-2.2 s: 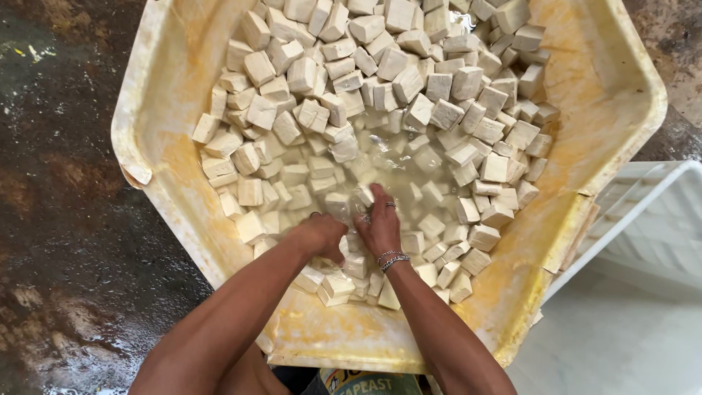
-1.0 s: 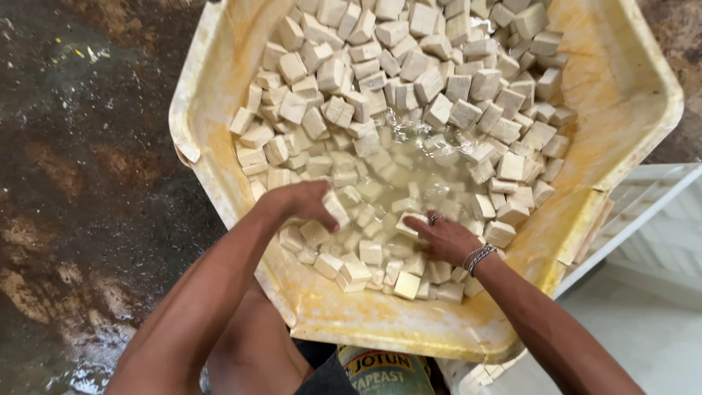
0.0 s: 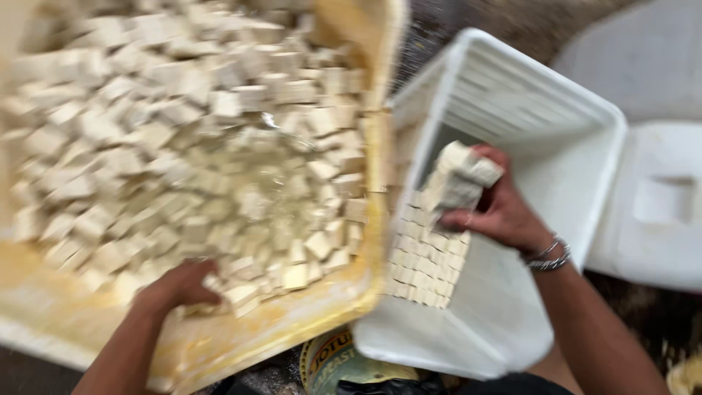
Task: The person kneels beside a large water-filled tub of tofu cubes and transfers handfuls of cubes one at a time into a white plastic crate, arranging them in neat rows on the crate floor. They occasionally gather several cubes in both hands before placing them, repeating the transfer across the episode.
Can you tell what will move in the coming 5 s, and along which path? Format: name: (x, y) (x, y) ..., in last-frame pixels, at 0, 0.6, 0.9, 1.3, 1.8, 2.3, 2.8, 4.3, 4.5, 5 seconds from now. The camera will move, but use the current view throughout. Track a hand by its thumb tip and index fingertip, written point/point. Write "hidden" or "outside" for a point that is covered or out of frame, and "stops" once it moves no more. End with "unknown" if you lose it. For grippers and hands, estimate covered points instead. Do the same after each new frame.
handful of white tofu cubes: (461, 181) (451, 200) (441, 211) (440, 211) (443, 220) (456, 217) (456, 217) hidden hidden hidden
handful of white tofu cubes: (208, 287) (448, 179) (437, 188) (419, 200) (416, 209) (415, 201) hidden hidden hidden hidden
left hand: (221, 302)/(218, 271) (456, 192)/(454, 179) (450, 191)/(438, 180) (435, 209)/(422, 193) (430, 221)/(424, 209) (425, 172)/(420, 163) (410, 219)/(425, 204) (173, 201)/(168, 192) (174, 206)/(162, 186) (187, 174)/(180, 189)
right hand: (449, 221)/(466, 157) (460, 208)/(444, 192) (444, 218)/(432, 210) (432, 212)/(431, 204) (441, 233)/(432, 215) (418, 217)/(416, 193) (460, 155)/(458, 144) (309, 187)/(297, 178) (321, 189)/(308, 181) (320, 187)/(307, 171)

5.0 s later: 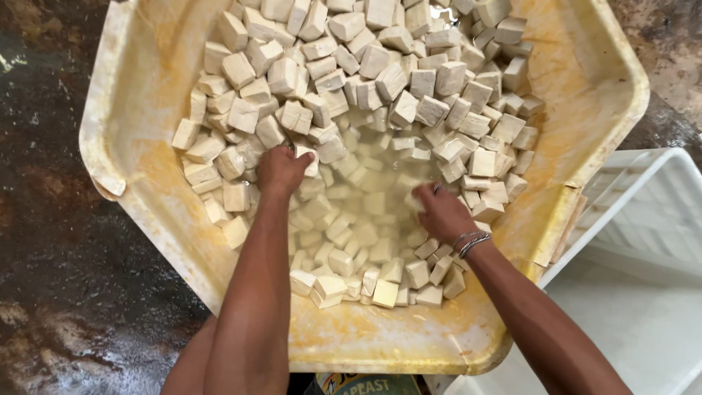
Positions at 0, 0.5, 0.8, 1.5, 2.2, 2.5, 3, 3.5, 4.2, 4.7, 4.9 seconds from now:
handful of white tofu cubes: (416, 201) (400, 178) (394, 176) (373, 181) (365, 190) (367, 212) (352, 238) (352, 237) (605, 319) (474, 233) (466, 236)
handful of white tofu cubes: (307, 160) (325, 175) (329, 184) (314, 160) (330, 191) (345, 188) (322, 207) (346, 175) (350, 205) (307, 282) (327, 319)
left hand: (320, 150)/(302, 160) (337, 174)/(318, 162) (333, 182)/(319, 165) (330, 169)/(317, 143) (345, 199)/(326, 179) (360, 200)/(343, 178) (317, 222)/(320, 185) (360, 178)/(349, 167) (363, 214)/(345, 190) (326, 248)/(319, 235) (342, 284)/(334, 273)
right hand: (422, 215)/(417, 194) (413, 193)/(396, 180) (409, 193)/(391, 178) (369, 204)/(369, 172) (370, 216)/(360, 179) (376, 241)/(366, 201) (378, 272)/(348, 232) (371, 272)/(348, 231) (579, 344)/(623, 303) (473, 244)/(471, 225) (467, 256)/(461, 228)

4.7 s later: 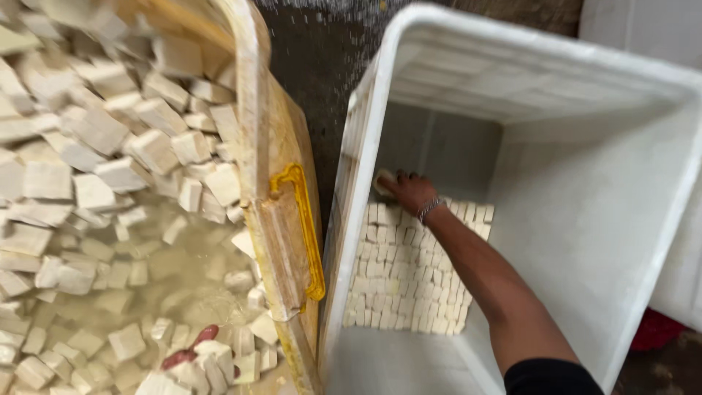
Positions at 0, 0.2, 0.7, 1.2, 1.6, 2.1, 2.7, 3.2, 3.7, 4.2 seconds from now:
handful of white tofu cubes: (385, 182) (380, 191) (370, 202) (375, 199) (379, 196) hidden hidden hidden hidden hidden
handful of white tofu cubes: (200, 371) (246, 388) outside outside outside outside outside outside outside outside
left hand: (194, 331)/(204, 308) (239, 349)/(247, 328) (247, 349)/(255, 333) (256, 357)/(264, 341) (256, 365)/(263, 345) outside/(254, 373) outside outside outside (412, 373)/(425, 334)
right hand: (391, 194)/(377, 177) (392, 210)/(371, 185) (367, 208)/(355, 199) (362, 197)/(368, 201) (372, 199)/(386, 198) outside outside outside outside outside

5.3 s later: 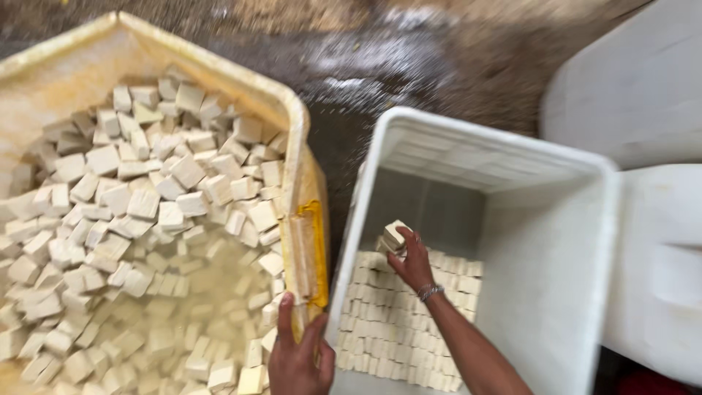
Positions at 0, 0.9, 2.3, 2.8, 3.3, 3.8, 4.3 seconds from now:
left hand: (319, 344)/(322, 318) (320, 373)/(324, 347) unknown
right hand: (386, 251)/(397, 223) (356, 259)/(353, 247) (228, 228)/(248, 187) (246, 255)/(271, 205) (241, 291)/(235, 279) (256, 222)/(262, 208) (232, 204)/(225, 193)

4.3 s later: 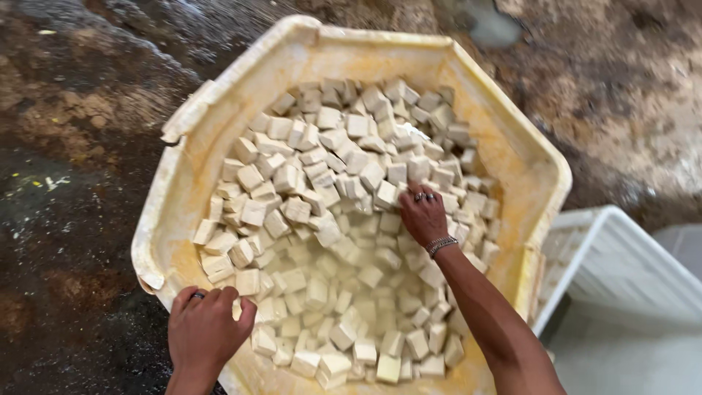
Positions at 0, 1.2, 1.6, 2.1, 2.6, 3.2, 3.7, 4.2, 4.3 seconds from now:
handful of white tofu cubes: (408, 193) (378, 175) (371, 175) (365, 184) (364, 181) (423, 195) (651, 372) (517, 331) (511, 338)
left hand: (242, 297)/(230, 307) (243, 300)/(233, 307) (241, 302)/(232, 308) (243, 297)/(235, 305) (246, 296)/(237, 305) (244, 298)/(227, 293) (510, 299)/(484, 262) (494, 314)/(475, 265) (491, 317)/(473, 267)
right hand: (400, 210)/(404, 199) (376, 187)/(390, 162) (367, 188)/(377, 158) (350, 199)/(377, 171) (347, 193)/(384, 170) (422, 212)/(447, 190) (642, 381)/(662, 354) (523, 341)/(512, 323) (517, 355)/(505, 331)

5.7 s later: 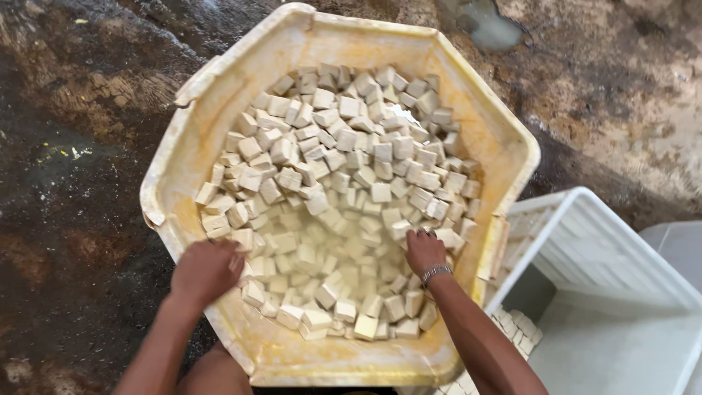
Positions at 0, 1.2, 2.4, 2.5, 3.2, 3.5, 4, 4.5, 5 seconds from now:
handful of white tofu cubes: hidden (378, 224) (381, 222) (375, 224) (352, 239) (375, 229) (360, 230) (365, 228) (507, 277)
right hand: (408, 248)/(411, 235) (374, 230)/(384, 212) (362, 225)/(385, 208) (357, 226)/(384, 204) (357, 257)/(350, 231) (368, 247)/(373, 221) (362, 254)/(359, 220) (357, 245)/(373, 212) (494, 304)/(525, 260)

